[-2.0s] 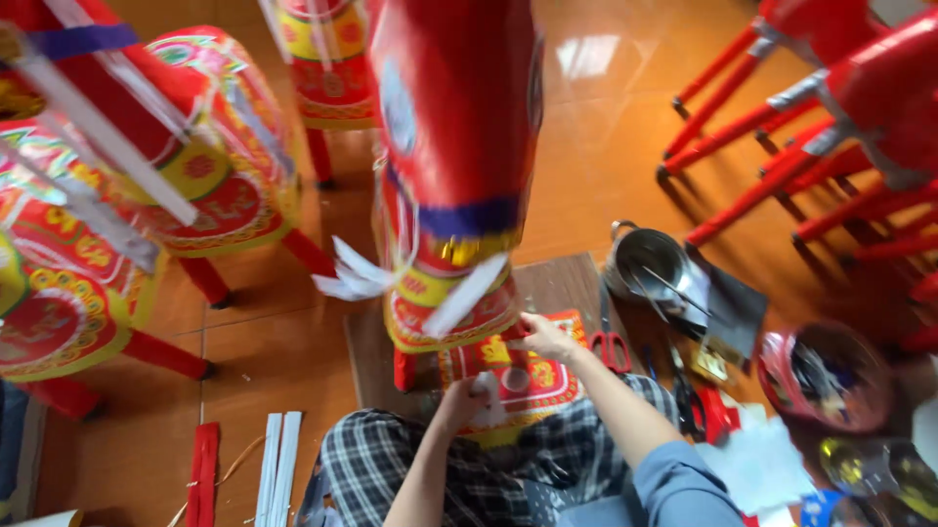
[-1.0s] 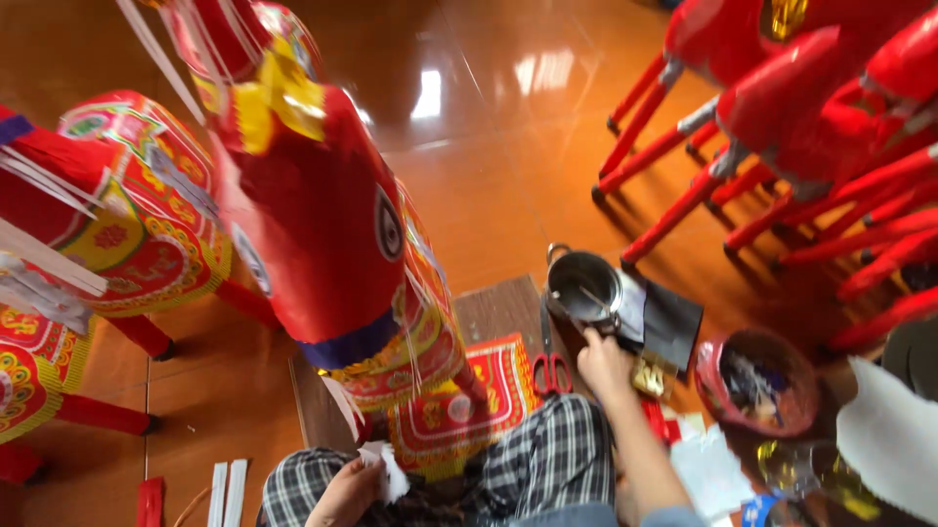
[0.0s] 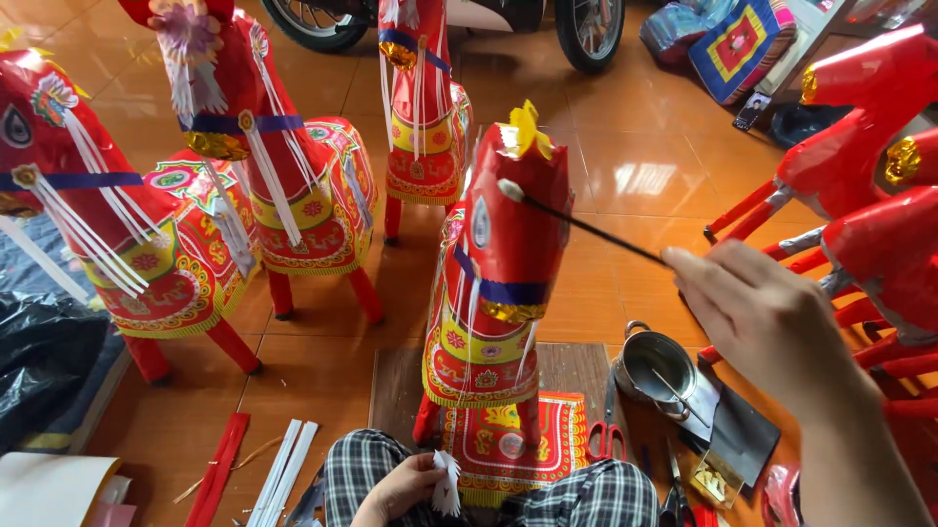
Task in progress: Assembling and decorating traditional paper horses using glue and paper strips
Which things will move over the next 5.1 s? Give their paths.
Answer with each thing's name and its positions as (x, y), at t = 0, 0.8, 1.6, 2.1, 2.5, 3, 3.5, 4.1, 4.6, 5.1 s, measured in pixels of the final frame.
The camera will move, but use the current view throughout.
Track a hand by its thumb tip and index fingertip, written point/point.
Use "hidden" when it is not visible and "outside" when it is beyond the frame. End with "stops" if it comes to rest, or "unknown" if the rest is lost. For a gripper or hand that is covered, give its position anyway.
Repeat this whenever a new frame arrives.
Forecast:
white fringed paper cutout: (446, 482) (447, 482) (447, 486) (449, 490) (452, 490) (488, 442) (499, 393) (531, 232) (532, 209) (536, 212)
long dark glue brush: (586, 227) (591, 281) (603, 259) (669, 381) (688, 402) stops
left hand: (449, 471)/(453, 465) (446, 469)/(452, 469) (450, 481)/(454, 470) (451, 482)/(458, 476) (452, 479)/(457, 470) (472, 437)/(461, 389) (485, 404)/(494, 383) (513, 248)/(534, 219) (516, 228)/(530, 201) (518, 227)/(531, 205)
right hand: (683, 279)/(668, 251) (675, 300)/(656, 280) (656, 284)/(651, 271) (668, 407)/(661, 413) (631, 400)/(625, 385) (500, 443)/(498, 430) (510, 417)/(510, 406) (545, 254)/(561, 219) (545, 231)/(549, 203) (547, 234)/(551, 204)

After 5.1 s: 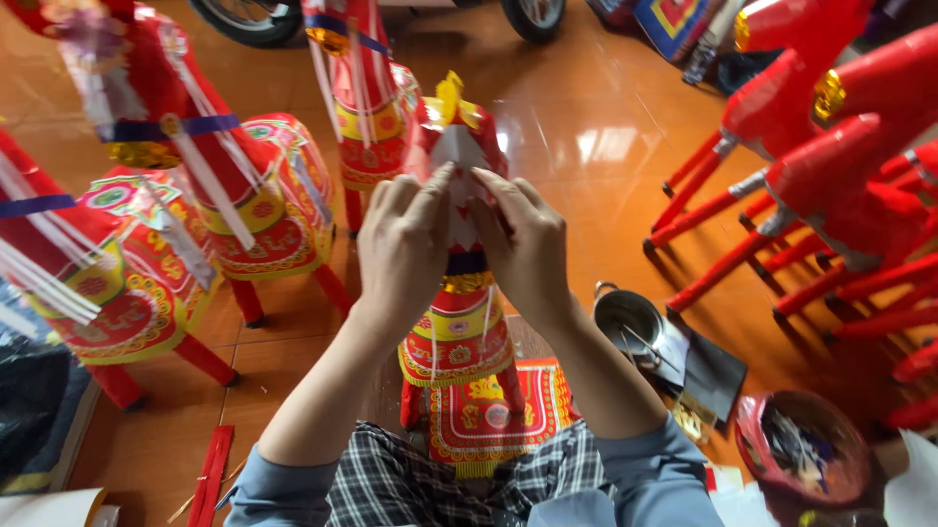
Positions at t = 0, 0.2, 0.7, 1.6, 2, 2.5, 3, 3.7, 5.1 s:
white fringed paper cutout: (460, 179) (460, 179) (462, 189) (462, 189) (464, 188) (461, 186) (461, 187) (462, 198) (462, 198)
left hand: (443, 195)/(453, 172) (443, 192)/(452, 163) (431, 199)/(447, 153) (406, 269)/(435, 229) (460, 231)/(409, 151) (453, 227)/(438, 161) (454, 226)/(437, 158) (433, 252)/(433, 193) (403, 430)/(405, 424)
right hand: (472, 199)/(470, 168) (473, 198)/(470, 171) (511, 202)/(507, 201) (525, 284)/(498, 225) (478, 217)/(514, 144) (477, 218)/(504, 147) (487, 223)/(486, 166) (525, 246)/(505, 187) (637, 442)/(636, 443)

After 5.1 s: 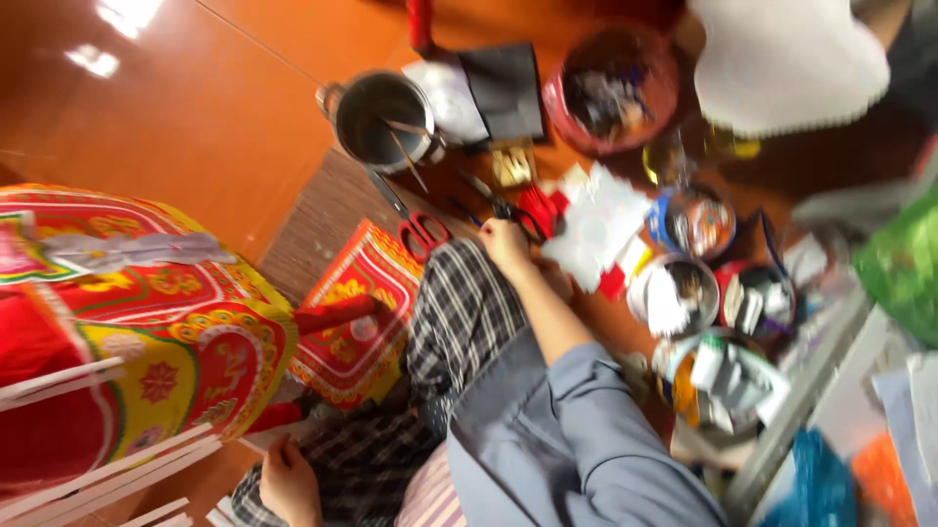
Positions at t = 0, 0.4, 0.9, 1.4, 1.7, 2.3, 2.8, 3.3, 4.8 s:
red decorated paper horse with yellow crest: (132, 329) (132, 329) (132, 329) outside outside outside outside (3, 515) (86, 371)
blue pen-like tool: hidden hidden (404, 180) hidden hidden hidden hidden hidden (352, 252)
left hand: (287, 443)/(285, 434) (291, 416)/(287, 411) outside outside outside outside outside outside (222, 478)/(166, 475)
right hand: (482, 231)/(482, 232) (484, 228)/(490, 215) (412, 206)/(412, 195) unknown

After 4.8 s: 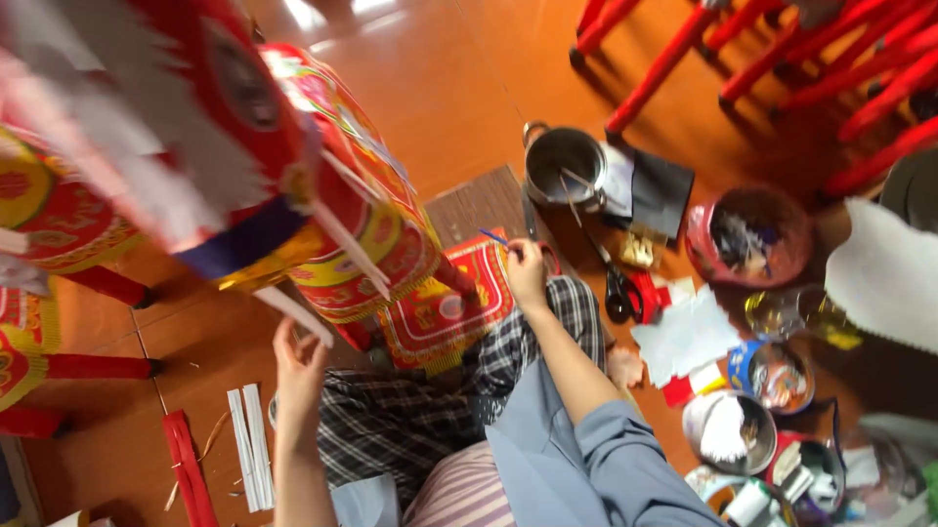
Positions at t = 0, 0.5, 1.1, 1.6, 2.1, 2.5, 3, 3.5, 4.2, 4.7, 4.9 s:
red decorated paper horse with yellow crest: (300, 205) (278, 215) (281, 199) stops
blue pen-like tool: (498, 240) (526, 226) (526, 226) (504, 229) (509, 248) stops
red paper ear piece: hidden (649, 286) (649, 286) (649, 286) (649, 286) (649, 286) (649, 306) (654, 312) (669, 290) (490, 308) (470, 330)
left hand: (328, 343)/(287, 316) (371, 338)/(354, 319) (355, 332)/(331, 332) (324, 345)/(319, 346) (321, 346)/(320, 346) (321, 350)/(320, 348) (325, 359)/(325, 355) (328, 360)/(327, 355) (344, 354)/(345, 352) (483, 327)/(484, 303) (475, 340)/(476, 317)
right hand: (513, 252)/(510, 247) (438, 297)/(448, 257) (476, 266)/(477, 256) (505, 242)/(515, 244) (535, 241)/(529, 232) (652, 295)/(648, 287) (641, 321)/(639, 319) (647, 330)/(645, 326) (667, 300)/(666, 300) (492, 329)/(486, 321) (481, 322)/(472, 319)

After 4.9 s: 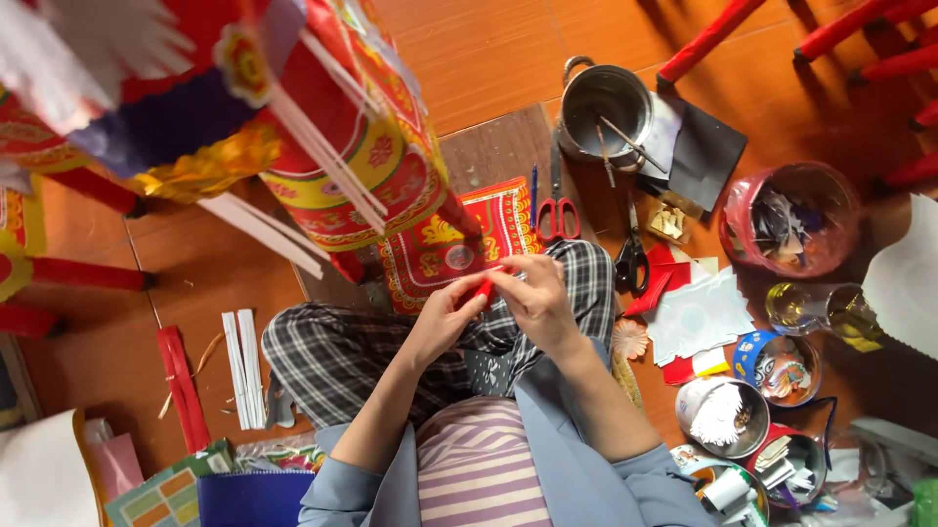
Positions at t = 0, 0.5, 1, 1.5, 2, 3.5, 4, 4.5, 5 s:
short wooden glue stick: (605, 157) (605, 157) (605, 157) (605, 157) (597, 135) (606, 157) stops
red paper ear piece: (485, 288) (458, 298) (434, 280) (442, 266) (434, 288) (444, 320) (463, 306) (468, 304) (459, 309)
left hand: (488, 297)/(491, 272) (439, 304)/(448, 292) (428, 292)/(425, 286) (431, 281)/(434, 270) (431, 291)/(433, 286) (427, 330)/(438, 327) (440, 317)/(448, 313) (445, 313)/(454, 314) (447, 310)/(457, 316)
right hand: (498, 280)/(488, 276) (468, 297)/(469, 294) (564, 174)/(562, 155) (544, 113)/(565, 99) (585, 163)/(581, 143) (524, 269)/(524, 268) (659, 245)/(670, 222) (657, 250)/(656, 210) (653, 238)/(678, 208)

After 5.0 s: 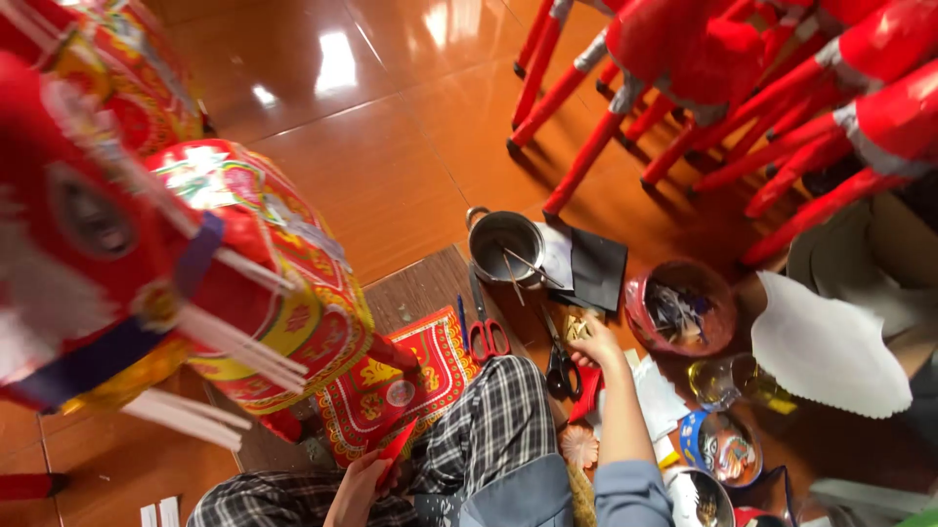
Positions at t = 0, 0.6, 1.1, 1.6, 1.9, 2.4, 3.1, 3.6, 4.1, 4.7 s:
red paper ear piece: (394, 451) (388, 433) (365, 437) (363, 417) (364, 423) (372, 428) (377, 423) (383, 426) (383, 428) (391, 429)
small gold paper strip: (577, 331) (462, 369) (381, 438) (410, 408) (388, 424) (376, 420) (385, 416) (391, 411) (390, 415) (394, 422)
left hand: (389, 453)/(399, 458) (385, 452)/(399, 440) (362, 455)/(377, 441) (350, 433)/(360, 424) (363, 436)/(364, 423) (374, 436)/(374, 433) (372, 433)/(377, 431) (381, 433)/(383, 438) (376, 435)/(384, 443) (384, 443)/(391, 445)
right hand: (572, 343)/(587, 313) (458, 371)/(466, 374) (383, 439)/(388, 440) (408, 409)/(408, 399) (396, 419)/(395, 412) (374, 427)/(372, 421) (382, 423)/(381, 417) (385, 426)/(394, 371) (393, 423)/(400, 370) (401, 412)/(401, 377)

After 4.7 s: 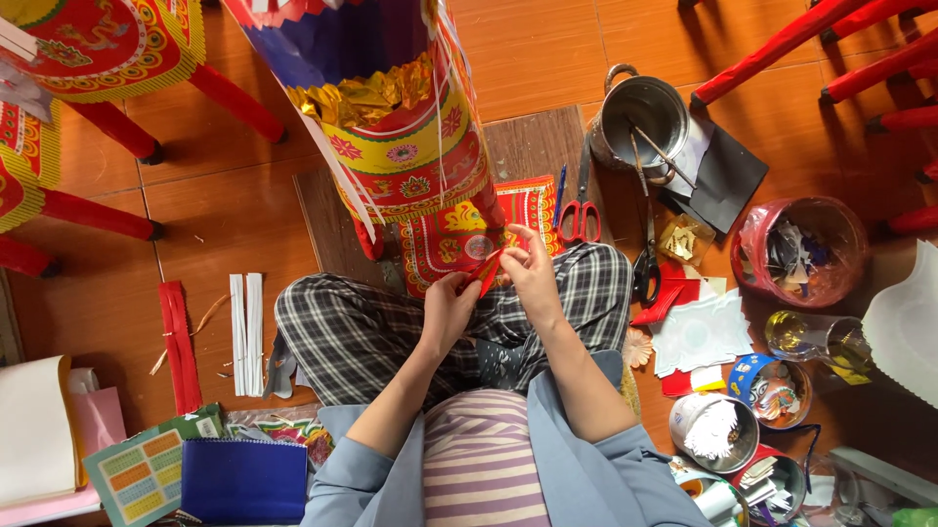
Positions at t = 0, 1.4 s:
red paper ear piece: (487, 272) (505, 246)
small gold paper strip: (491, 266) (509, 240)
left hand: (476, 283)/(480, 287) (425, 269)/(433, 278)
right hand: (502, 259)/(510, 225) (496, 265)/(491, 261)

